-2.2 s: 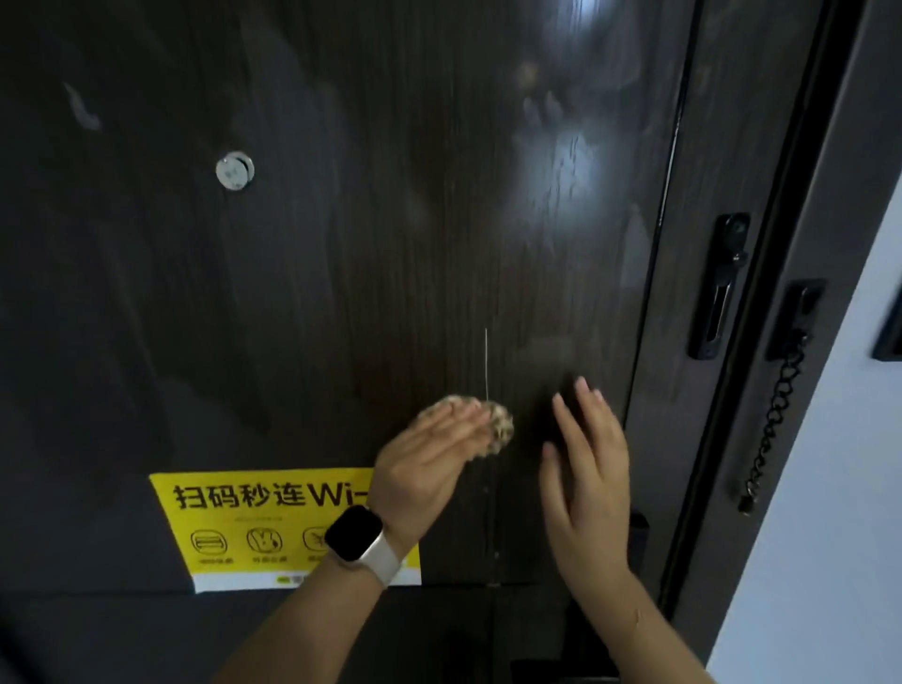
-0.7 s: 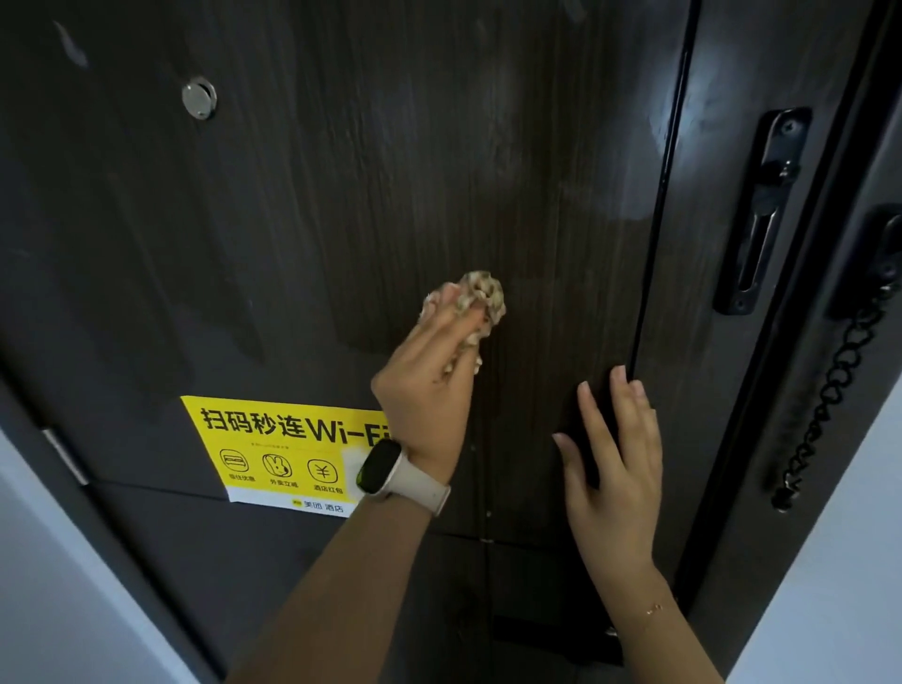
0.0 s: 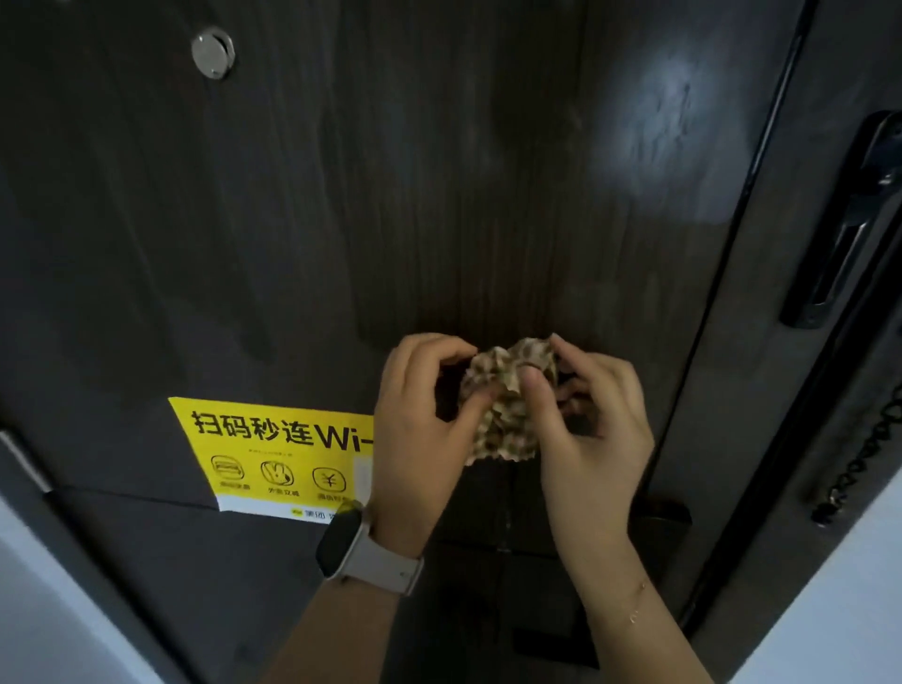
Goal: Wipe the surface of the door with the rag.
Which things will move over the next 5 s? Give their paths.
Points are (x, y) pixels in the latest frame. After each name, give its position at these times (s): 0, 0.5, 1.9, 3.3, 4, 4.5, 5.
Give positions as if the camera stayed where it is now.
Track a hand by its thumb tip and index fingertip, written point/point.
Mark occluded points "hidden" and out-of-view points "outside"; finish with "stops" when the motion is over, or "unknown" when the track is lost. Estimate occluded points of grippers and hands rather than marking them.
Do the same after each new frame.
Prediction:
beige checkered rag: (509, 398) (498, 406) (520, 337) (534, 559) (565, 577) (473, 500) (440, 516)
left hand: (493, 379)/(473, 353) (428, 387)/(399, 309) (420, 400)/(408, 327) (427, 490)/(401, 422) (428, 489)/(399, 421) (403, 473)/(370, 405) (403, 471)/(368, 405)
right hand: (532, 374)/(554, 338) (486, 419)/(498, 389) (531, 345)/(521, 326) (536, 573)/(526, 555) (575, 588)/(561, 559) (483, 498)/(489, 479) (451, 515)/(448, 496)

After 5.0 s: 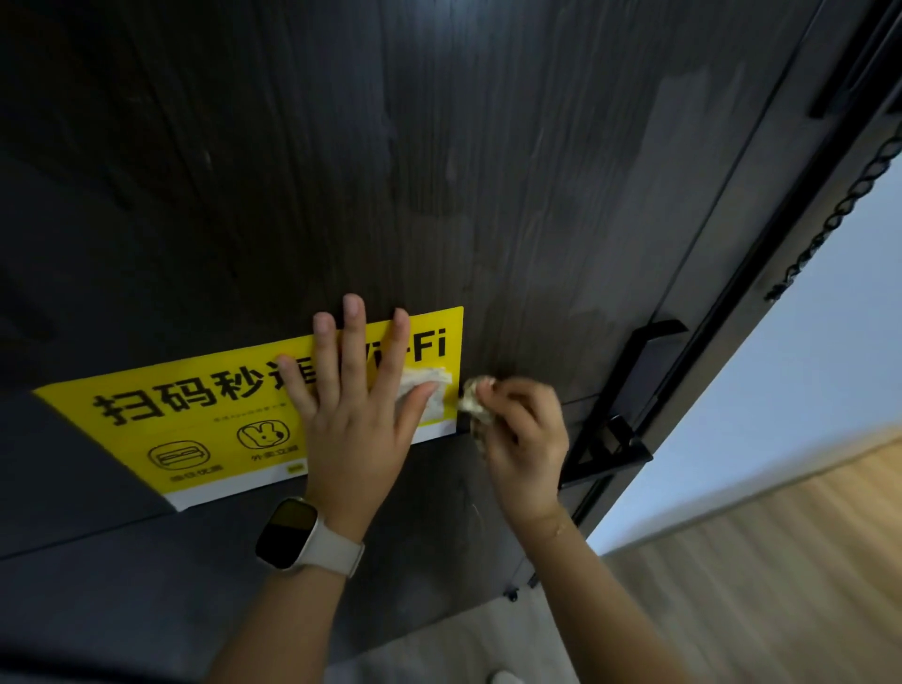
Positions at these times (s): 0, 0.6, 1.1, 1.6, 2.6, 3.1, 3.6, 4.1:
beige checkered rag: (478, 405) (544, 355) (585, 391) (717, 314) (770, 196) (760, 159) (792, 177) (710, 225)
left hand: (431, 375)/(390, 307) (470, 345)/(453, 270) (539, 297)/(525, 204) stops
right hand: (486, 401)/(482, 383) (556, 354)/(553, 336) (592, 392)/(591, 382) (721, 302)/(733, 301) (782, 189)/(781, 177) (770, 156)/(776, 128) (810, 171)/(805, 160) (720, 218)/(722, 202)

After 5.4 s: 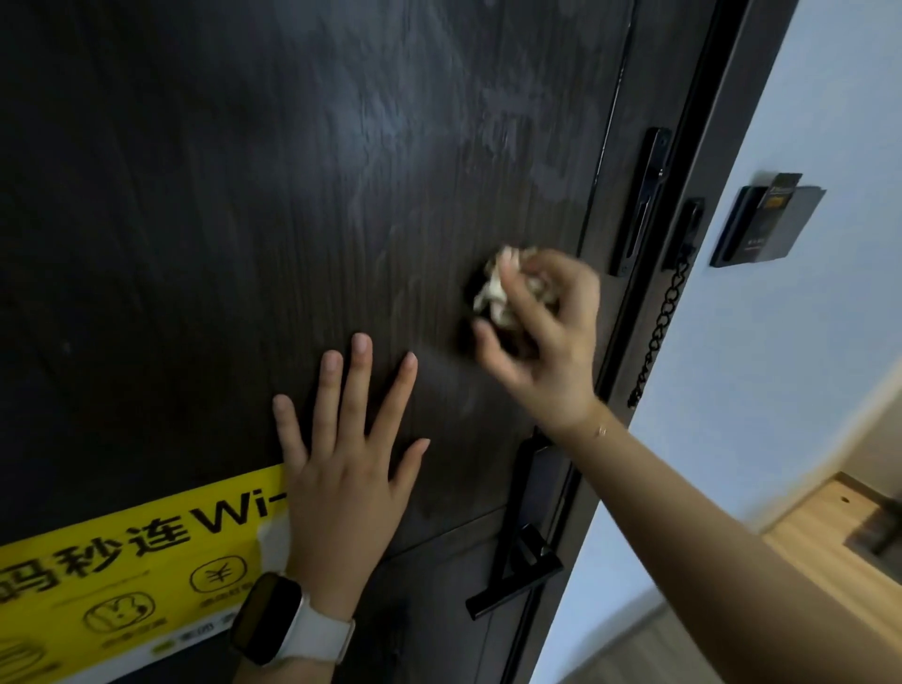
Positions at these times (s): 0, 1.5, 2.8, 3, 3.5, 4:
beige checkered rag: (507, 292) (556, 129) (392, 472) (394, 518) (386, 555) outside
left hand: (416, 431)/(399, 353) (423, 356)/(382, 266) (326, 509)/(274, 436) (324, 506)/(275, 438) (323, 506)/(277, 442) outside/(235, 667)
right hand: (486, 306)/(503, 257) (556, 121)/(556, 111) (396, 469)/(391, 462) (400, 509)/(394, 502) (390, 550)/(390, 543) outside

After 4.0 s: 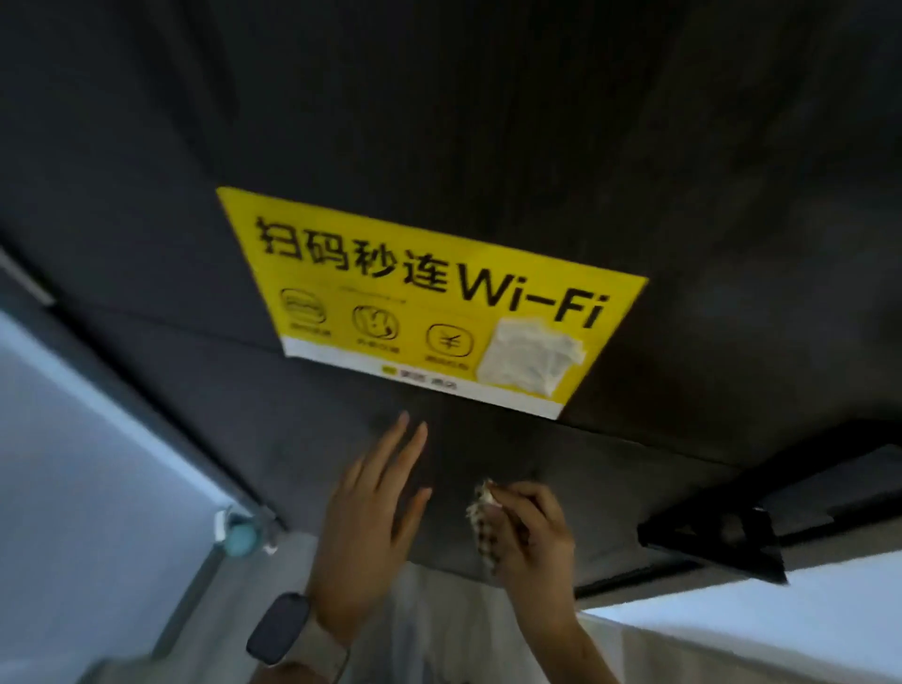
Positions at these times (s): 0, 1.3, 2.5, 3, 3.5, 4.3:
beige checkered rag: (485, 522) (276, 527) (293, 422) (266, 406) (238, 383) (240, 368)
left hand: (431, 483)/(428, 419) (226, 529)/(207, 498) (223, 423)/(171, 386) (233, 418)/(178, 382) stops
right hand: (494, 507)/(483, 491) (278, 514)/(277, 504) (284, 433)/(256, 425) (254, 407)/(234, 410) (231, 386)/(209, 387) (270, 363)/(216, 369)

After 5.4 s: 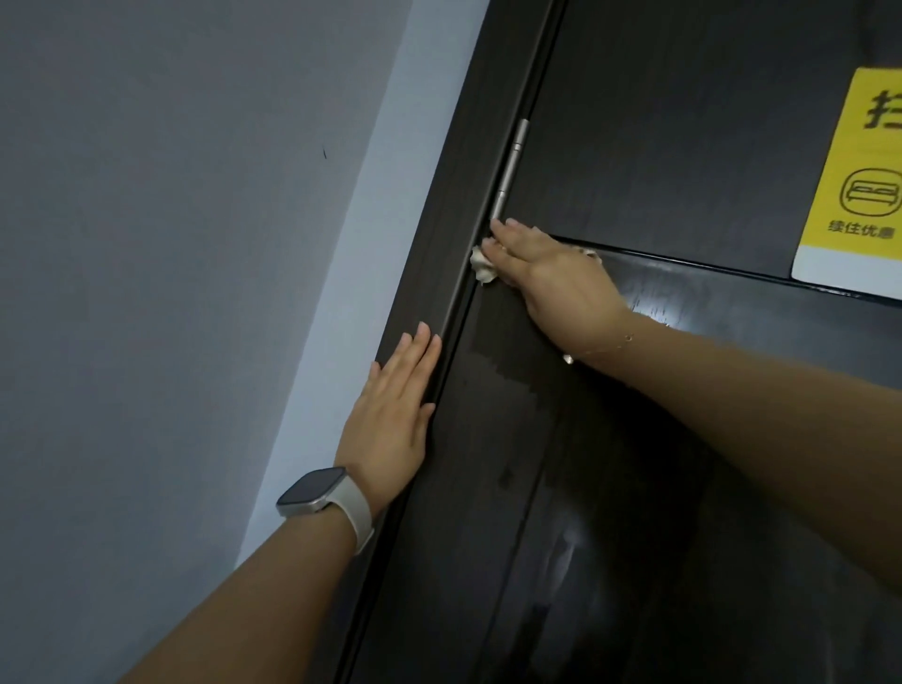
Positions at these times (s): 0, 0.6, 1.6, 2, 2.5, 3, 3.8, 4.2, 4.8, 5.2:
beige checkered rag: (505, 262) (484, 386) (522, 508) outside outside outside outside outside outside outside
left hand: (427, 401)/(433, 335) (420, 403)/(427, 335) outside/(422, 632) outside/(416, 638) outside/(413, 644) outside/(405, 662) outside/(405, 657) outside outside outside
right hand: (532, 275)/(495, 238) (513, 406)/(472, 364) (553, 523)/(528, 486) outside outside outside outside outside outside outside

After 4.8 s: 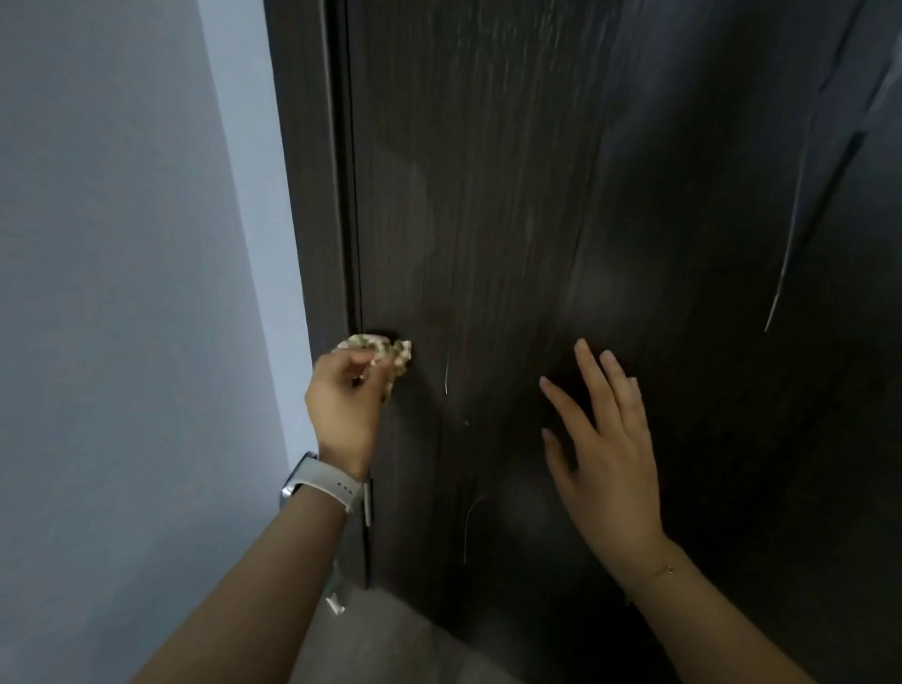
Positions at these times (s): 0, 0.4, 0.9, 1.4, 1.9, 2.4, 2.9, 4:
beige checkered rag: (376, 355) (376, 344) (405, 379) (435, 368) (447, 364) (443, 385) (446, 407) (434, 389)
left hand: (387, 360)/(381, 360) (407, 360)/(404, 362) (417, 377)/(407, 375) (441, 357)/(425, 344) (442, 351)/(436, 349) (437, 373)/(433, 370) (441, 391)/(435, 389) (429, 380)/(420, 376)
right hand: (552, 437)/(552, 381) (563, 435)/(556, 378) (572, 437)/(557, 377) (572, 437)/(559, 365) (572, 438)/(551, 367) (575, 437)/(553, 367) (573, 440)/(549, 366) (577, 448)/(549, 367)

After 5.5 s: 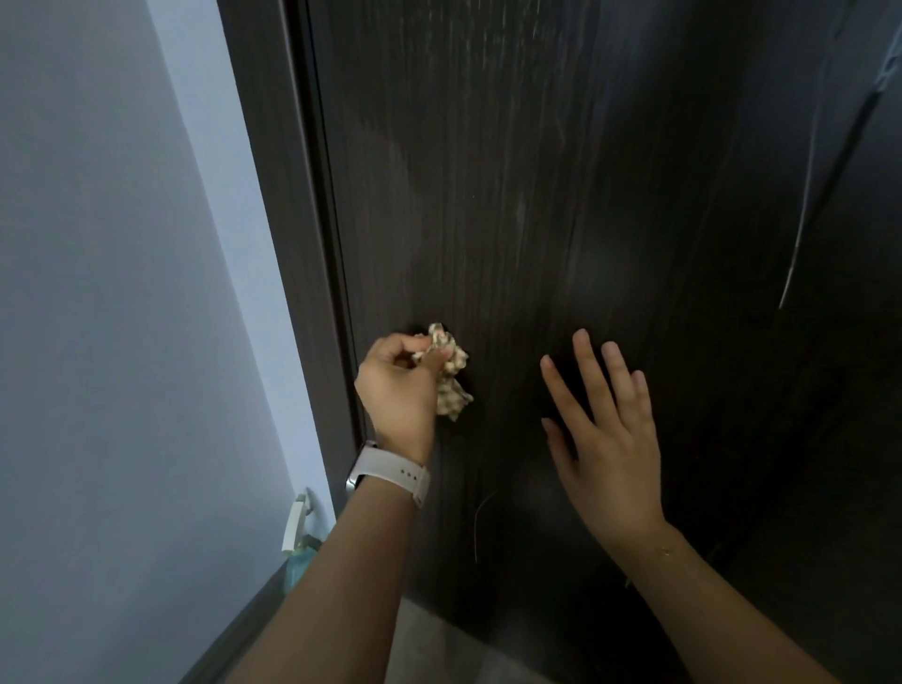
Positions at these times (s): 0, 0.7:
beige checkered rag: (445, 369) (476, 411)
left hand: (444, 349)/(434, 344) (471, 389)/(461, 388)

